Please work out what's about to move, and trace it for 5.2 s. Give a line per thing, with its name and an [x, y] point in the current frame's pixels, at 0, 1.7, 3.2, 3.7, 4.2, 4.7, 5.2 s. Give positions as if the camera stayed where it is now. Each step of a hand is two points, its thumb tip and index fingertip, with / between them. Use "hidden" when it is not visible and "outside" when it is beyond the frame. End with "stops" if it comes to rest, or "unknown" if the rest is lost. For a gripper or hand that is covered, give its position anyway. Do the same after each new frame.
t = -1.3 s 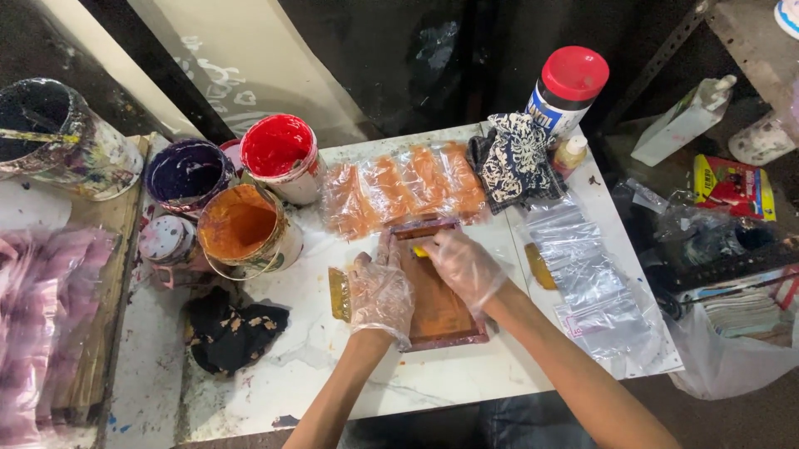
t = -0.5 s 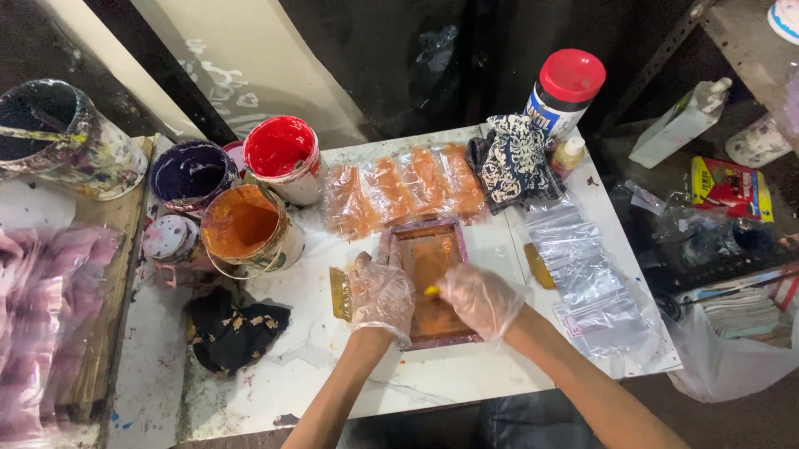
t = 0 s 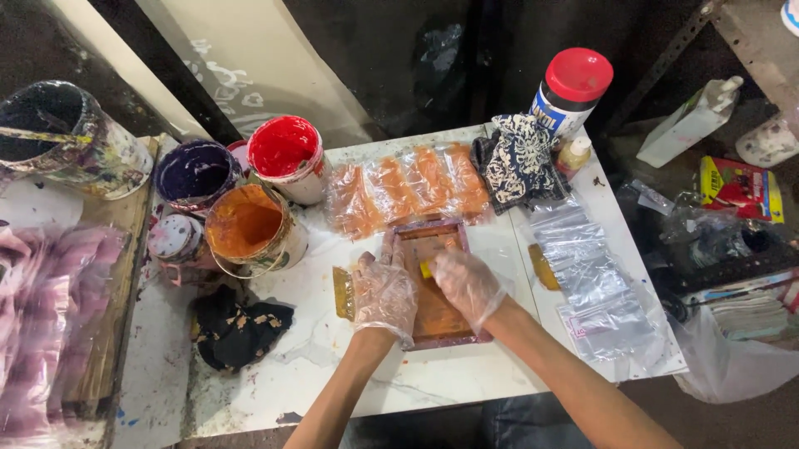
small yellow squeegee: [427, 268] [438, 313] [427, 273] [437, 315] [426, 257] [439, 326] [428, 244]
right hand: [437, 261]/[443, 267] [450, 309]/[446, 310] [440, 274]/[443, 280] [444, 312]/[441, 313] [445, 258]/[441, 265] [453, 328]/[458, 332] [448, 250]/[437, 247]

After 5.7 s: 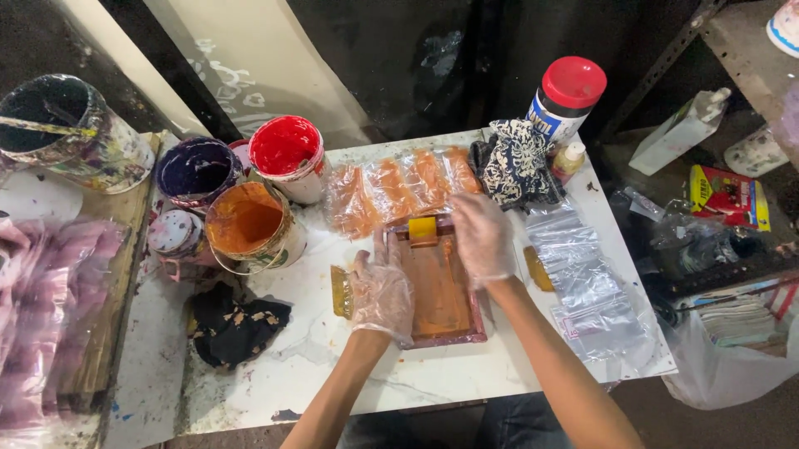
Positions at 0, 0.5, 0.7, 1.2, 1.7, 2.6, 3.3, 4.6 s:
purple-edged screen printing frame: [431, 281] [434, 282] [436, 281] [435, 280] [407, 270] [382, 208] [415, 205] [456, 247]
small yellow squeegee: [423, 231] [423, 231] [423, 231] [423, 231] [391, 209] [360, 143] [395, 140] [456, 185]
left hand: [396, 287]/[391, 237] [412, 259]/[390, 249] [415, 262]/[390, 262] [399, 273]/[390, 267] [373, 272]/[367, 274] [344, 216]/[342, 219] [352, 211]/[351, 214] [387, 221]/[385, 224]
right hand: [452, 213]/[444, 201] [506, 239]/[489, 193] [506, 242]/[490, 196] [502, 244]/[490, 195] [517, 241]/[496, 190] [408, 291]/[409, 261] [442, 256]/[435, 252] [463, 181]/[466, 180]

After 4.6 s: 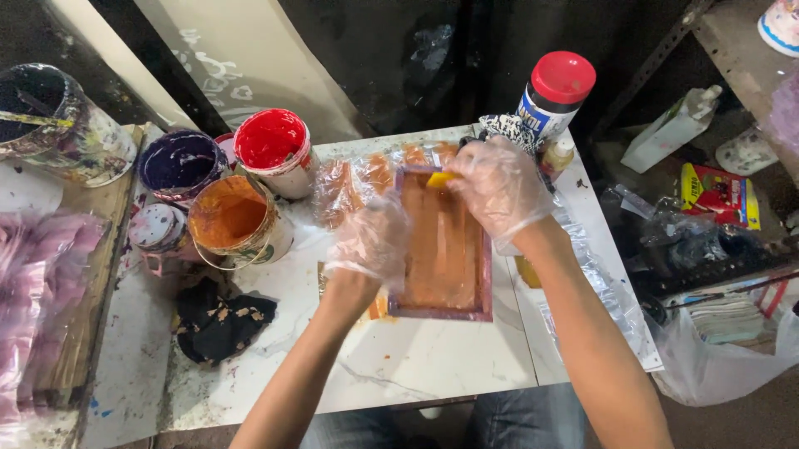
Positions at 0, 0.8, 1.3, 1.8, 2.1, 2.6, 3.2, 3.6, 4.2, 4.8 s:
purple-edged screen printing frame: [441, 243] [461, 273] [456, 273] stops
small yellow squeegee: [441, 181] [473, 231] [471, 231] [471, 233] [469, 234] [468, 233] [466, 235] [465, 230] [439, 250] [451, 289]
left hand: [370, 216]/[369, 220] [424, 221]/[417, 223] [420, 239]/[407, 235] [410, 265]/[405, 261] [415, 255]/[403, 240] [423, 244]/[407, 240] [422, 261]/[410, 229] [424, 261]/[412, 228] [424, 278]/[410, 229] [422, 276]/[411, 226]
right hand: [448, 177]/[451, 176] [472, 233]/[479, 223] [470, 235]/[475, 227] [469, 237]/[475, 229] [467, 242]/[474, 233] [469, 239]/[474, 232] [470, 239]/[474, 233] [466, 240]/[469, 232] [449, 260]/[454, 263] [455, 290]/[467, 301]

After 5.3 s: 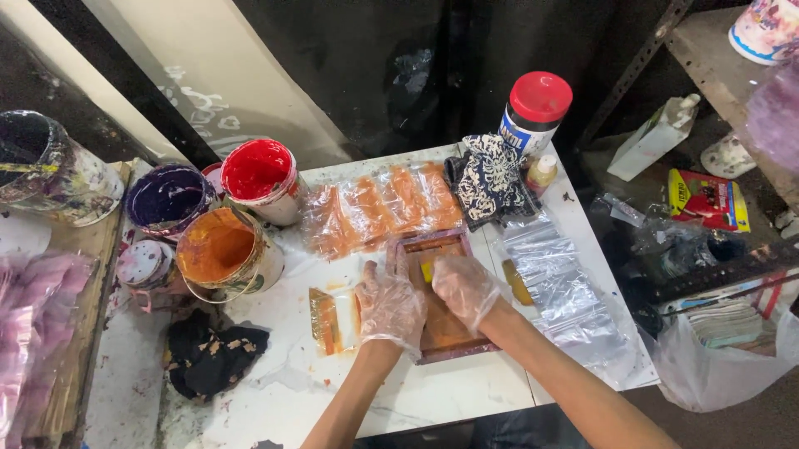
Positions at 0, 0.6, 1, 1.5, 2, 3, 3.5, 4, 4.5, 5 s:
small yellow squeegee: [428, 271] [447, 311] [436, 297] [428, 274] [442, 332] [437, 319] [425, 281] [439, 319] [431, 281] [441, 302]
right hand: [441, 268]/[441, 267] [470, 316]/[469, 319] [456, 289]/[460, 299] [449, 288]/[451, 293] [461, 339]/[466, 334] [460, 318]/[467, 329] [441, 283]/[443, 290] [466, 322]/[452, 320] [451, 286]/[454, 292] [466, 298]/[470, 302]

